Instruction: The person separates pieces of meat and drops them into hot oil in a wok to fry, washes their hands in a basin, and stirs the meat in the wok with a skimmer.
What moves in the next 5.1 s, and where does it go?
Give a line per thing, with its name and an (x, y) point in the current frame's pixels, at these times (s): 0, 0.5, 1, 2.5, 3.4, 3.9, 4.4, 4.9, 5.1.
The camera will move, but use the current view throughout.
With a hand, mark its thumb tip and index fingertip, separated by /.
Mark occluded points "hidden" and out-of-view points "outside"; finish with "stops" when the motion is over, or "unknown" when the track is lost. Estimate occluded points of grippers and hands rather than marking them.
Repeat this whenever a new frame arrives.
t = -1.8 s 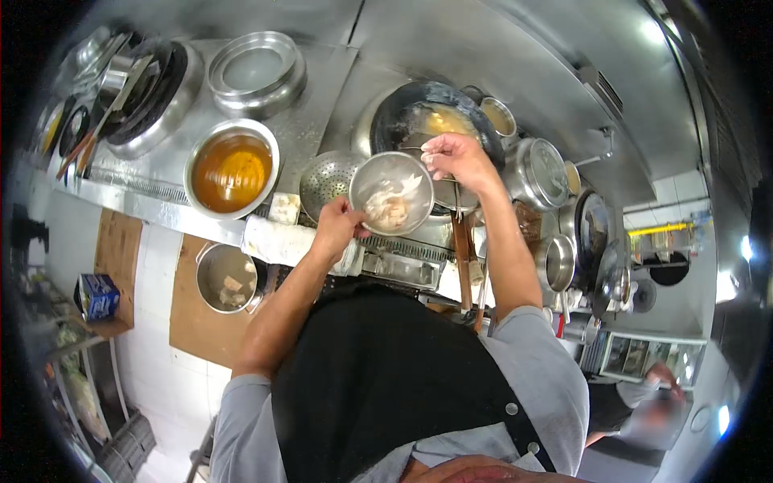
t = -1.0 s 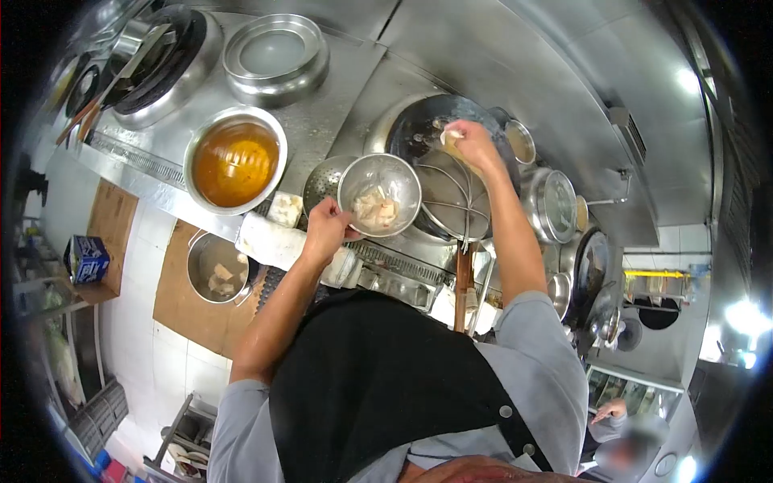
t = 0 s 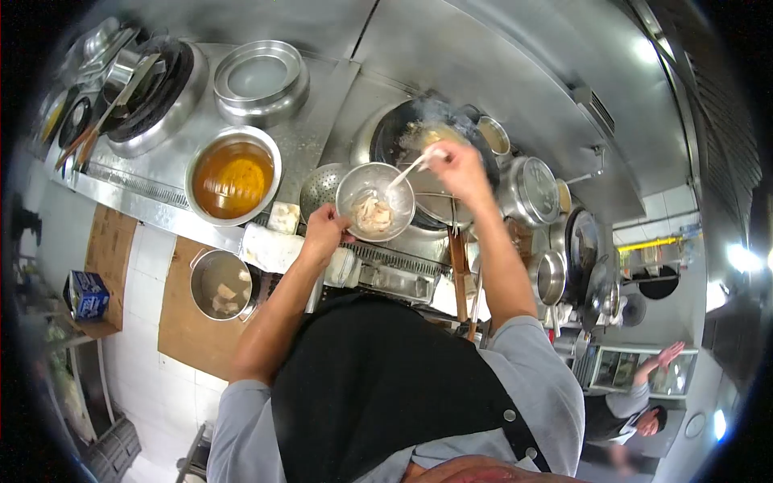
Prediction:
small steel mixing bowl: (376, 202) (345, 199) (371, 202) (371, 157) (329, 186) (336, 184) (356, 216) (387, 177) (376, 176)
pale meat slice: (417, 164) (425, 129) hidden hidden hidden hidden hidden hidden hidden
pale meat slice: hidden hidden hidden hidden hidden hidden (364, 218) (421, 148) (437, 118)
left hand: (349, 216)/(343, 217) (325, 221)/(319, 223) (343, 220)/(335, 223) (351, 173)/(346, 177) (310, 211)/(306, 214) (314, 211)/(309, 213) (333, 233)/(325, 236) (359, 195)/(352, 198) (354, 196)/(348, 198)
right hand: (430, 157)/(426, 149) (430, 119)/(427, 115) (379, 203)/(381, 196) (423, 136)/(418, 129) (428, 112)/(426, 111) (435, 102)/(433, 97) (367, 218)/(359, 211) (426, 142)/(422, 137) (436, 120)/(436, 116)

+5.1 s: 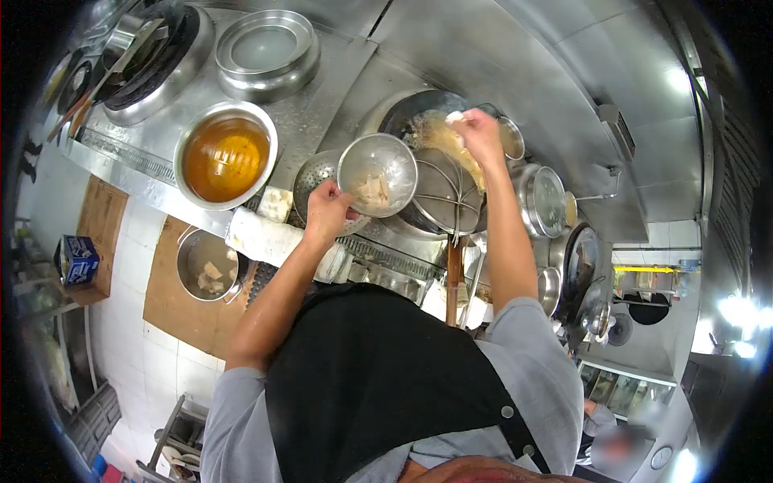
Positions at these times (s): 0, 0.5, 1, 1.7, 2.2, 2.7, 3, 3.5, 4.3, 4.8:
small steel mixing bowl: (378, 175) (337, 217) (367, 239) (340, 185) (350, 240) (344, 192) (338, 185) (350, 261) (319, 179) (326, 209)
pale meat slice: hidden hidden (365, 221) (441, 116) hidden hidden hidden hidden hidden hidden
pale meat slice: hidden hidden hidden hidden (362, 220) (427, 143) (413, 136) hidden hidden hidden
left hand: (351, 195)/(344, 197) (325, 215)/(317, 217) (344, 228)/(337, 228) (322, 207)/(313, 211) (334, 231)/(327, 230) (325, 209)/(319, 211) (322, 206)/(316, 209) (327, 236)/(322, 234) (294, 208)/(289, 210) (301, 219)/(294, 221)
right hand: (453, 120)/(453, 116) (376, 188)/(378, 176) (374, 220)/(372, 212) (441, 112)/(438, 107) (364, 218)/(364, 214) (430, 140)/(424, 135) (424, 124)/(421, 115) (334, 237)/(337, 230) (455, 117)/(451, 113) (503, 114)/(498, 109)

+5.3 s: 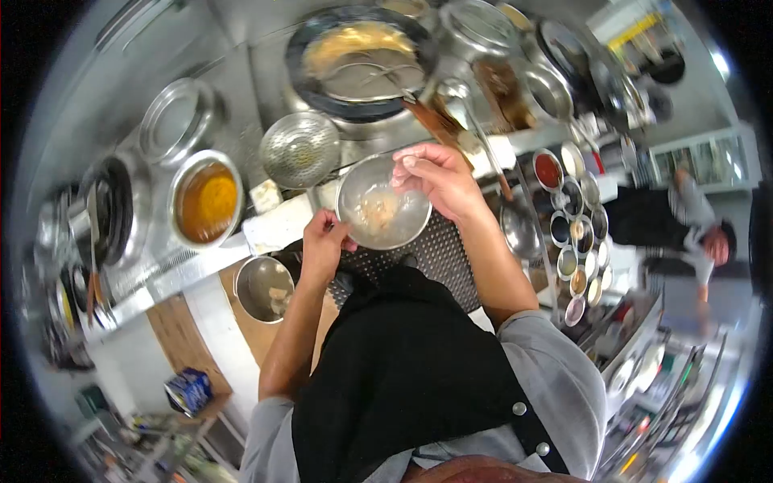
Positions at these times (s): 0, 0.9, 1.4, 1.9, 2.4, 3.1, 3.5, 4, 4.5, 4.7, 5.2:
small steel mixing bowl: (384, 202) (553, 441) outside hidden hidden hidden hidden hidden hidden hidden hidden
long-handled steel ladle: (481, 135) (481, 135) (481, 135) (481, 135) (481, 135) (481, 135) (481, 135) (481, 135) (481, 135) (481, 135) (500, 94)
left hand: (350, 221)/(342, 225) (540, 417)/(540, 415) (543, 394)/(537, 391) (520, 214)/(510, 219) (445, 136)/(470, 140) (409, 310)/(398, 317) (414, 318)/(416, 326) (382, 320)/(385, 325) (340, 323)/(342, 325) (325, 312)/(331, 315) (338, 321)/(338, 322)
right hand: (405, 160)/(396, 157) (581, 448)/(577, 448) (564, 467)/(564, 465) (633, 360)/(629, 359) (627, 203)/(624, 208) (496, 19)/(497, 16) (478, 26)/(480, 28) (460, 38)/(458, 41) (508, 15)/(500, 15) (491, 124)/(496, 113) (506, 140)/(510, 143)

